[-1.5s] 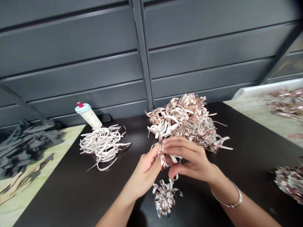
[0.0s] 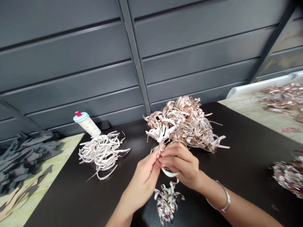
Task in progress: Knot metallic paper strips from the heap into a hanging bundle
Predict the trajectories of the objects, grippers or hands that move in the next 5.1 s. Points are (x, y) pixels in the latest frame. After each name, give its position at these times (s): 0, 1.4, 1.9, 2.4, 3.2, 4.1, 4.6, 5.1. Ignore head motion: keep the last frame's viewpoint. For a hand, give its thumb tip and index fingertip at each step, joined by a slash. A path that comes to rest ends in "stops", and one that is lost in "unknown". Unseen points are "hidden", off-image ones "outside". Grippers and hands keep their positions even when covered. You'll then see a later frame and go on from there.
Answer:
white and rose-gold metallic paper strip: (162, 164) (162, 155) (153, 139) (158, 158) (164, 166) (166, 150) (169, 152) (165, 168)
left hand: (162, 161)/(168, 146) (165, 158)/(169, 146) (154, 153)/(158, 142) (158, 156)/(164, 147) (165, 164)/(170, 172) (161, 164)/(168, 153) (167, 166)/(174, 158) (166, 167)/(166, 185)
right hand: (164, 164)/(160, 164) (170, 156)/(164, 159) (180, 147)/(165, 142) (176, 165)/(171, 159) (171, 152)/(168, 158) (172, 148)/(171, 141) (177, 148)/(175, 155) (168, 167)/(170, 170)

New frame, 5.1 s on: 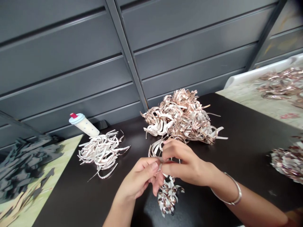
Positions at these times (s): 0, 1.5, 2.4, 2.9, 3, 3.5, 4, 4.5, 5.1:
white and rose-gold metallic paper strip: (160, 165) (152, 144) (145, 144) (108, 141) (102, 145) hidden hidden hidden hidden
white and rose-gold metallic paper strip: hidden hidden hidden hidden hidden hidden (161, 162) (158, 142) (162, 146)
left hand: (161, 165)/(163, 182) (166, 161)/(166, 153) (152, 153)/(152, 141) (112, 149)/(118, 143) (106, 153)/(111, 147) (148, 152)/(153, 152) (156, 161)/(159, 163) (156, 147)/(156, 140) (156, 150)/(158, 146)
right hand: (163, 165)/(165, 168) (163, 159)/(163, 162) (182, 143)/(170, 144) (176, 187)/(158, 202) (173, 197)/(157, 205) outside/(148, 201) (169, 167)/(165, 164) (161, 135)/(164, 137) (167, 121)/(170, 122)

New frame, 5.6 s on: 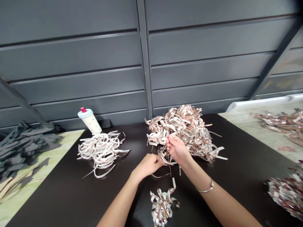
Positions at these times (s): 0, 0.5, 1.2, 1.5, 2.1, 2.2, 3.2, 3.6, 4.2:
white and rose-gold metallic paper strip: (164, 158) (139, 154) (144, 186) (148, 189) (153, 192) (151, 189) (146, 187) (140, 189) (155, 141)
left hand: (168, 163)/(164, 167) (157, 145)/(156, 154) (157, 153)/(160, 160) (159, 154)/(166, 157) (161, 158)/(168, 157) (160, 157)/(166, 156) (157, 156)/(162, 159) (159, 158)/(160, 170) (163, 160)/(156, 170)
right hand: (167, 136)/(168, 138) (162, 149)/(159, 143) (162, 152)/(157, 154) (165, 151)/(158, 152) (166, 151)/(161, 157) (167, 150)/(160, 153) (163, 151)/(162, 155) (161, 156)/(164, 161) (160, 158)/(161, 162)

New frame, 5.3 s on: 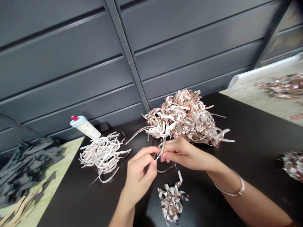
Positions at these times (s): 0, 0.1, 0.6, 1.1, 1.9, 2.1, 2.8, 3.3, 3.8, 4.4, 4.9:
white and rose-gold metallic paper strip: (155, 129) (156, 130) (157, 148) (150, 147) (150, 156) (152, 159) (151, 154) (153, 151) (153, 150) (154, 151) (154, 154)
left hand: (155, 160)/(156, 173) (154, 160)/(155, 173) (169, 171)/(164, 148) (164, 160)/(155, 150) (157, 164)/(151, 147) (158, 169)/(155, 152) (163, 160)/(158, 156) (163, 163)/(161, 159) (157, 155)/(158, 165) (157, 158)/(162, 163) (160, 158)/(164, 156)
right hand: (162, 155)/(164, 164) (164, 156)/(164, 164) (161, 163)/(167, 171) (162, 155)/(155, 155) (167, 155)/(155, 150) (170, 156)/(163, 149) (178, 156)/(168, 150) (183, 142)/(186, 140) (167, 150)/(167, 140) (158, 154)/(157, 155) (164, 149)/(160, 143)

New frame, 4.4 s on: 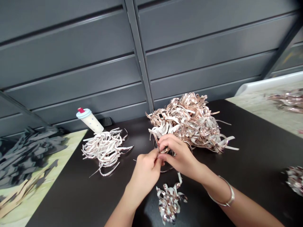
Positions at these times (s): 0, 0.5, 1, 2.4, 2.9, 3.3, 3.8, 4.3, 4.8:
white and rose-gold metallic paper strip: (158, 149) (158, 152) (156, 149) (130, 150) (130, 147) (120, 146) (104, 146) hidden hidden
white and rose-gold metallic paper strip: hidden hidden hidden hidden hidden hidden (151, 168) (151, 168) (160, 163)
left hand: (160, 156)/(164, 161) (162, 157)/(167, 155) (163, 153)/(163, 147) (159, 155)/(160, 163) (149, 157)/(157, 162) (143, 156)/(147, 160) (108, 148)/(112, 147) (127, 152)/(127, 147) (133, 154)/(135, 149)
right hand: (162, 152)/(161, 153) (168, 148)/(165, 142) (170, 148)/(161, 141) (183, 144)/(179, 135) (183, 124)/(179, 124) (154, 162)/(151, 153) (165, 195)/(160, 198) (172, 179)/(163, 173) (168, 156)/(172, 160)

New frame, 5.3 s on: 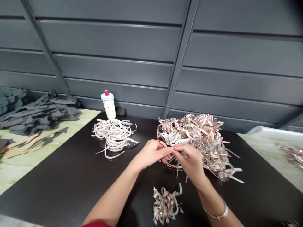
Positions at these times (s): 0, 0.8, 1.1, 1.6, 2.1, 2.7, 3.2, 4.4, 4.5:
white and rose-gold metallic paper strip: (164, 143) (161, 179) (162, 179) (170, 188) (171, 187) (166, 181) (170, 185) (174, 141) (168, 139)
left hand: (174, 149)/(170, 159) (176, 151)/(173, 162) (175, 151)/(173, 163) (177, 157)/(175, 168) (175, 155)/(174, 166) (175, 152)/(174, 163) (179, 156)/(175, 169) (179, 157)/(169, 163) (177, 157)/(170, 165)
right hand: (172, 150)/(172, 152) (179, 149)/(174, 152) (180, 151)/(175, 149) (182, 152)/(176, 156) (180, 153)/(177, 161) (181, 152)/(177, 157) (180, 155)/(179, 161) (176, 153)/(176, 158) (178, 154)/(176, 159)

